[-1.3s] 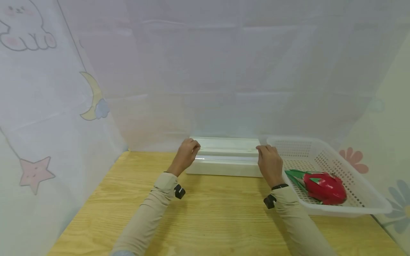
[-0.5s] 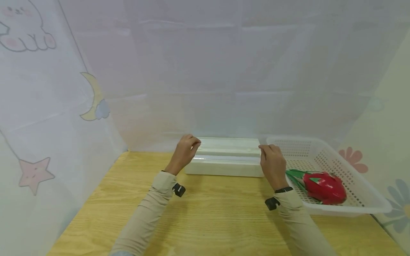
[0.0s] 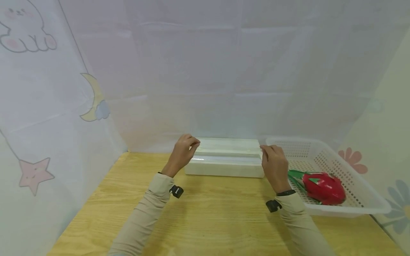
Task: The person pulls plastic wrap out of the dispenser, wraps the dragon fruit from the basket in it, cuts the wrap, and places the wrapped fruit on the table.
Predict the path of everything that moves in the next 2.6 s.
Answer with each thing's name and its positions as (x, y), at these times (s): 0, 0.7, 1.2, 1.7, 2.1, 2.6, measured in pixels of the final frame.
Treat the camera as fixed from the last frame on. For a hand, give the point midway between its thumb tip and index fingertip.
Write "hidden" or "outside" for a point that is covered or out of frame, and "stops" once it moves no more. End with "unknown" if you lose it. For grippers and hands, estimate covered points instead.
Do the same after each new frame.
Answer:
right hand: (267, 149) (271, 147) (273, 145) (274, 143) (277, 142) (278, 143)

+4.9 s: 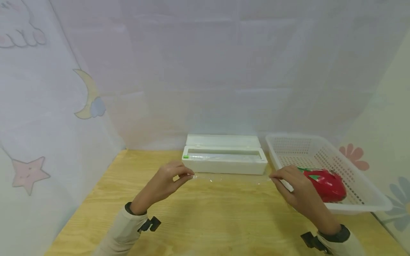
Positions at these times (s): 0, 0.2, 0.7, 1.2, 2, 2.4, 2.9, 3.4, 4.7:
clear plastic wrap sheet: (229, 167) (228, 177) (227, 189) (228, 189) (227, 190) stops
left hand: (197, 180) (196, 194) (196, 220) (198, 224) (197, 225) (199, 221) (199, 204) (197, 193) (192, 177)
right hand: (277, 181) (275, 197) (271, 220) (269, 225) (267, 228) (268, 220) (273, 211) (276, 206) (296, 194)

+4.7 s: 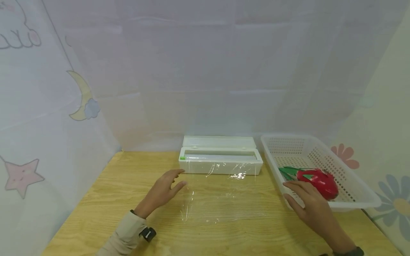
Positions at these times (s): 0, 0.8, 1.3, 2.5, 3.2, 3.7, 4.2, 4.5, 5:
left hand: (189, 178) (185, 165) (187, 163) (186, 158) stops
right hand: (290, 193) (309, 184) (316, 176) (325, 174) (328, 177) (326, 179) stops

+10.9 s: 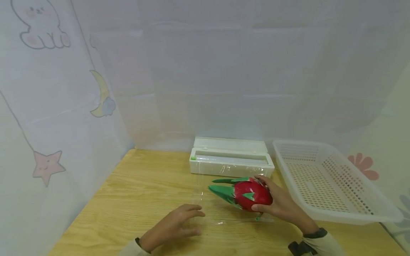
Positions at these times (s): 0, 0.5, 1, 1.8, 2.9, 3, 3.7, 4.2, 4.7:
red dragon fruit with green leaves: (247, 194) (243, 194) (242, 195) (238, 197) stops
left hand: (207, 225) (204, 240) unknown
right hand: (257, 193) (253, 193) (252, 193) (248, 192) (259, 237) (258, 240) (263, 227) (262, 235) (266, 225)

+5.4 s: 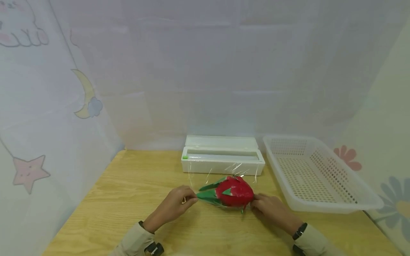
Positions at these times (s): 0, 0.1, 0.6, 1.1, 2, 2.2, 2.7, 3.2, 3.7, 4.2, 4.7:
left hand: (202, 202) (202, 202) (201, 202) (200, 201) (199, 200) (199, 200) (200, 197) (205, 198) (206, 190) (207, 188) (205, 183)
right hand: (257, 210) (257, 208) (257, 207) (260, 203) (253, 206) (255, 203) (257, 204) (257, 206) (253, 206) (242, 202) (238, 195)

